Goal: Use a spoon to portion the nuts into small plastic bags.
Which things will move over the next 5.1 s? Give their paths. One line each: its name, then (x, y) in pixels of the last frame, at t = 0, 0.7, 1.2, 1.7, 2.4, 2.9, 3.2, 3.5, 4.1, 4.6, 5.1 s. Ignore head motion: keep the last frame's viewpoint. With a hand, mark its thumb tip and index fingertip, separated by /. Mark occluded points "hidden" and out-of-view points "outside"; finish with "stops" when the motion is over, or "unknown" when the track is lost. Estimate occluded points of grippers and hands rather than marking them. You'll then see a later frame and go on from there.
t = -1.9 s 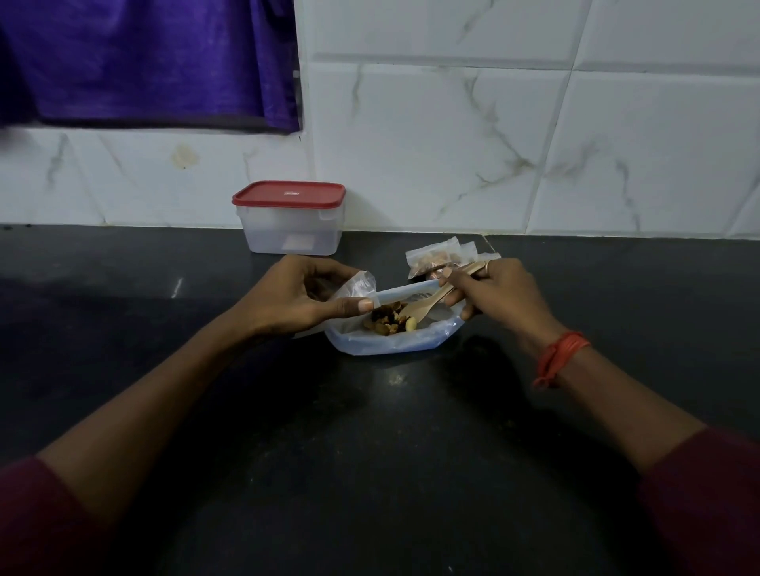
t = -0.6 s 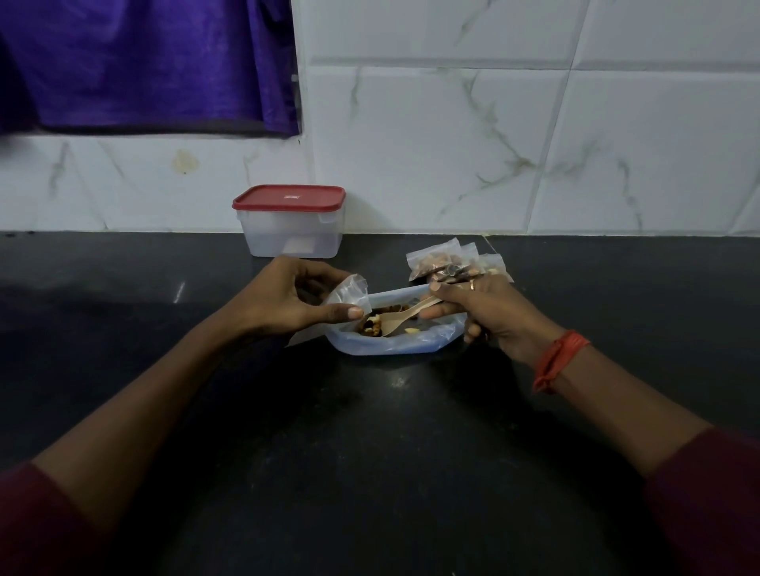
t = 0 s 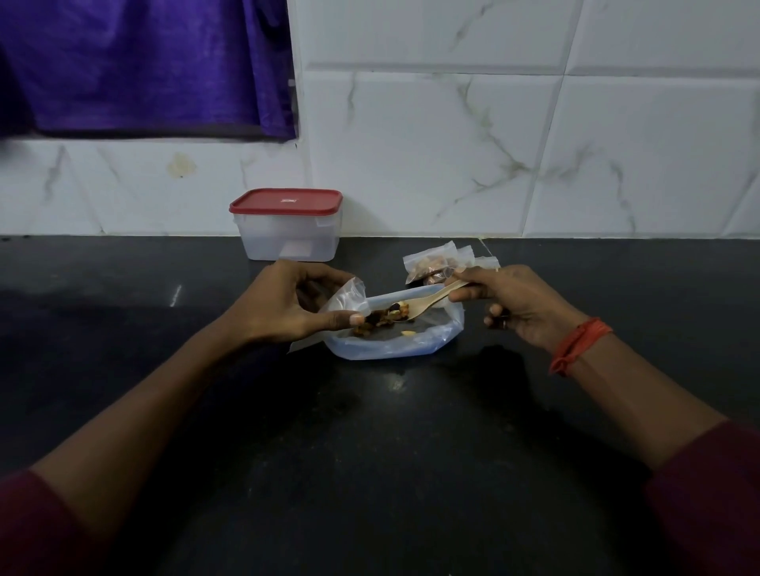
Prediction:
wooden spoon: (435, 297) (408, 278) (399, 278) (433, 270) (408, 303) (413, 305) (401, 321) (423, 300) (433, 293) (428, 294) (443, 302)
small clear zip bag: (340, 305) (348, 307) (342, 302) (332, 285) (334, 286) (338, 289) (339, 297) (341, 298) (338, 300) stops
left hand: (358, 314)/(360, 279) (373, 315)/(370, 271) (365, 317)/(362, 268) (342, 286)/(344, 251) (348, 287)/(349, 256) (351, 293)/(355, 263) (351, 304)/(358, 277) (351, 306)/(360, 277) (353, 308)/(361, 276) (355, 314)/(362, 280) (356, 317)/(360, 285)
right hand: (457, 272)/(450, 283) (426, 257)/(416, 264) (415, 286)/(405, 266) (447, 254)/(442, 254) (414, 307)/(402, 292) (422, 305)/(407, 293) (417, 319)/(392, 310) (441, 295)/(430, 288) (440, 293)/(433, 282) (441, 293)/(432, 287) (449, 288)/(441, 286)

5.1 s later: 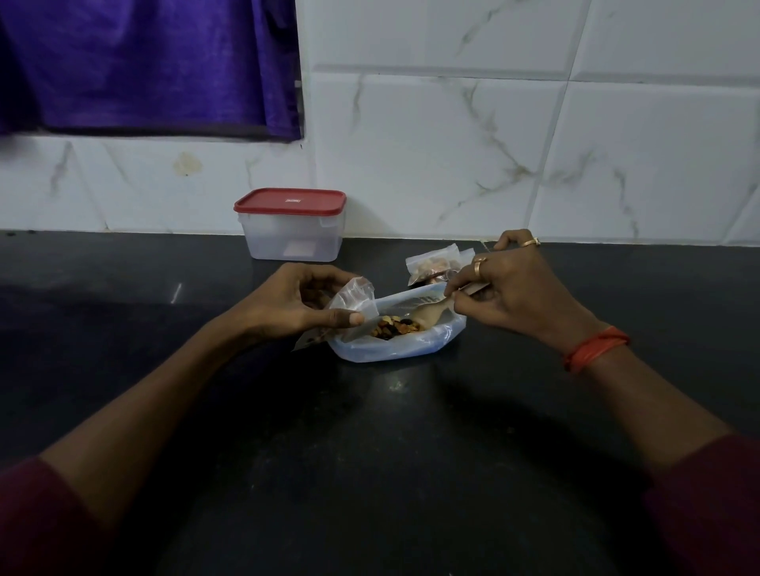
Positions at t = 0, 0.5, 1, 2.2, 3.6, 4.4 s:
wooden spoon: (445, 304) (421, 314) (431, 301) (411, 254) (390, 306) (430, 306)
small clear zip bag: (343, 305) (344, 306) (348, 304) (343, 283) (343, 288) (342, 297)
left hand: (359, 317)/(364, 285) (365, 318)/(368, 282) (368, 319)/(369, 277) (361, 290)/(357, 252) (358, 296)/(357, 259) (357, 307)/(359, 273)
right hand: (451, 290)/(444, 288) (436, 300)/(428, 299) (453, 284)/(448, 298) (442, 250)/(430, 240) (420, 306)/(397, 298) (444, 297)/(432, 291)

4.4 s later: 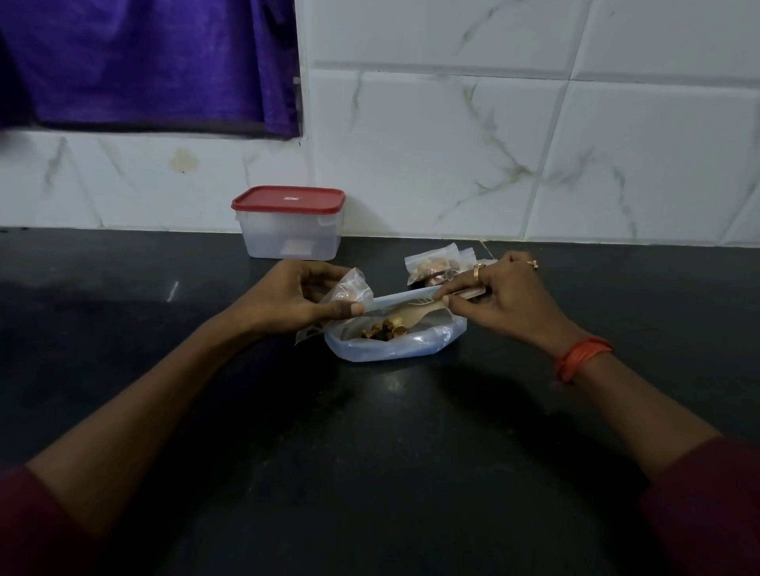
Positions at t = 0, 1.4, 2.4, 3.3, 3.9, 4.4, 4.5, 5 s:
wooden spoon: (430, 306) (426, 309) (414, 261) (389, 314) (413, 303) (418, 316) (416, 318) (400, 328)
small clear zip bag: (341, 297) (343, 302) (335, 282) (342, 289) (340, 294) (338, 303) stops
left hand: (356, 307)/(358, 272) (363, 311)/(363, 276) (348, 286)/(345, 251) (354, 293)/(354, 255) (357, 300)/(355, 265) (357, 306)/(357, 278) stops
right hand: (443, 297)/(431, 291) (447, 295)/(447, 312) (453, 252)/(438, 243) (434, 298)/(411, 300) (440, 297)/(423, 293) (439, 293)/(418, 299) (438, 296)/(416, 302) (424, 312)/(411, 334)

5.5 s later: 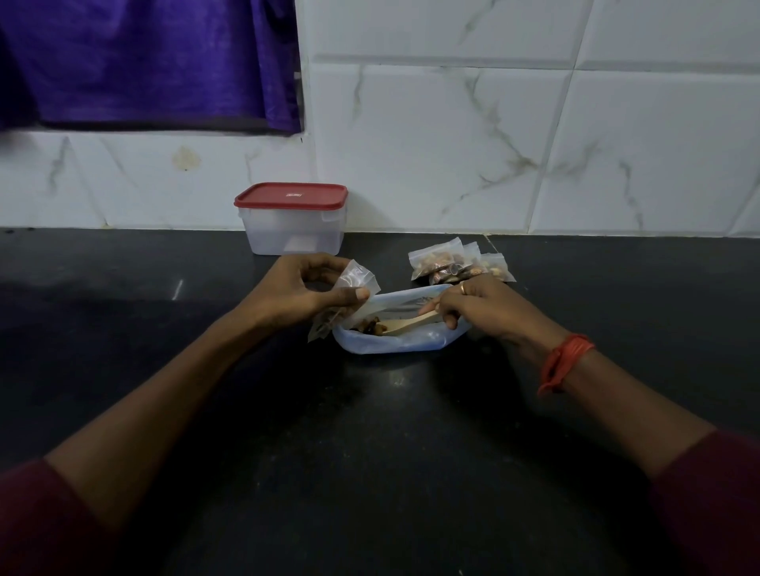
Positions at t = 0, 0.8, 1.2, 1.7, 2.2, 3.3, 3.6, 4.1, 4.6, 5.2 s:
wooden spoon: (412, 322) (412, 319) (429, 283) (396, 269) (428, 258) (398, 301) (411, 300) (412, 318) (395, 325) (404, 315)
left hand: (363, 293)/(359, 268) (361, 296)/(358, 264) (369, 313)/(371, 271) (363, 304)/(365, 263) (348, 288)/(349, 249) (352, 294)/(360, 261) (353, 297)/(361, 265) (356, 300)/(362, 271) stops
right hand: (439, 301)/(440, 329) (440, 301)/(447, 326) (457, 269)/(452, 292) (421, 270)/(404, 254) (461, 247)/(437, 238) (430, 295)/(408, 290) (431, 289)/(414, 285) (432, 306)/(409, 302) (416, 316)/(404, 332) (428, 298)/(417, 319)

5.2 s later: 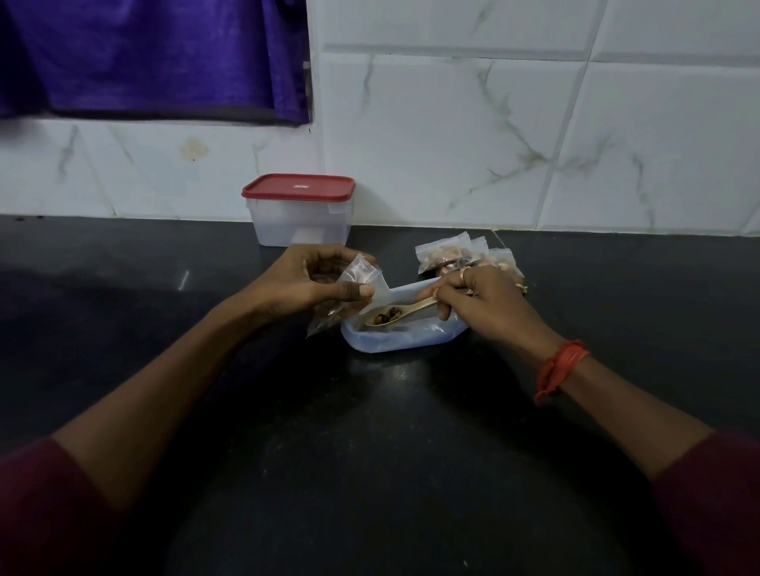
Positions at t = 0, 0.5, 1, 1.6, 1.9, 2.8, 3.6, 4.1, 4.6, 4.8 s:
wooden spoon: (411, 308) (446, 268) (390, 271) (449, 282) (469, 300) (468, 274) (466, 278) (468, 278) (473, 273) (477, 272)
small clear zip bag: (350, 291) (356, 294) (355, 285) (358, 290) (360, 301) (360, 306) (376, 339) (377, 359) (385, 360) (385, 360)
large blue-rimmed plastic bag of nuts: (404, 318) (404, 318) (404, 318) (404, 318) (417, 322) (429, 305) (436, 304) (437, 302) (424, 303) (429, 304)
left hand: (365, 292)/(373, 267) (376, 304)/(376, 261) (365, 288)/(369, 254) (366, 292)/(374, 258) (373, 299)/(383, 271) (377, 300)/(387, 268) (386, 354)/(414, 306) (402, 353)/(420, 313) (438, 269)/(429, 260) (456, 271)/(441, 260)
right hand: (435, 291)/(425, 311) (474, 242)/(450, 249) (417, 271)/(405, 252) (476, 252)/(464, 259) (486, 271)/(478, 283) (489, 261)/(479, 262) (472, 264)/(469, 264) (475, 264)/(471, 263) (474, 259)/(469, 256) (484, 260)/(473, 255)

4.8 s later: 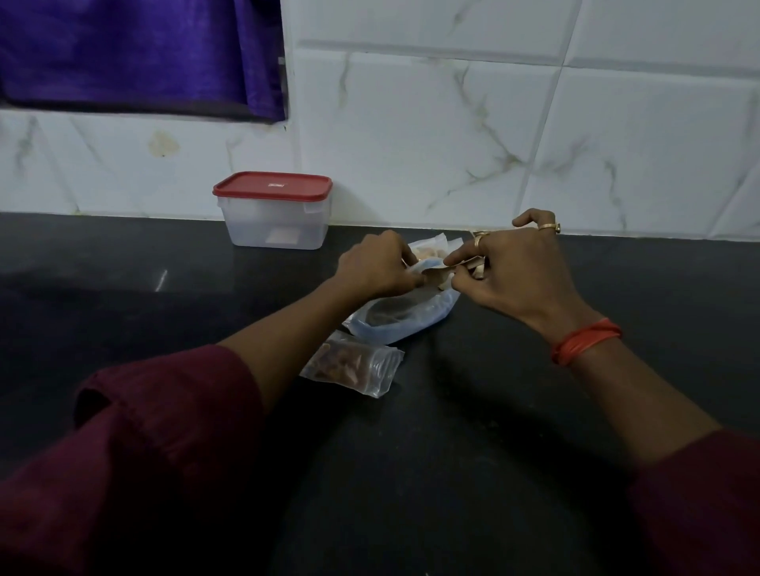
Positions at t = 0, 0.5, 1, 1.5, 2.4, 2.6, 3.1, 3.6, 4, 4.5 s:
wooden spoon: (449, 274) (426, 256) (409, 250) (406, 245) (403, 301) (405, 301) (397, 311) (391, 306) (393, 294) (427, 271)
large blue-rimmed plastic bag of nuts: (403, 306) (394, 293) (385, 269) (382, 268) (391, 297) (386, 301) (389, 303) (382, 296) (392, 290) (394, 287)
left hand: (431, 273)/(416, 262) (391, 245)/(386, 231) (372, 222)/(363, 197) (367, 219)/(363, 182) (388, 254)/(401, 237) (381, 251)/(377, 257) (346, 305)/(347, 301) (336, 278)/(341, 267) (341, 275)/(346, 267) (331, 384)/(371, 336)
right hand: (455, 263)/(446, 257) (444, 253)/(433, 249) (427, 250)/(419, 243) (426, 246)/(419, 237) (412, 290)/(397, 291) (415, 290)/(403, 288) (424, 294)/(409, 302) (410, 300)/(394, 304) (420, 283)/(408, 291) (463, 258)/(447, 265)

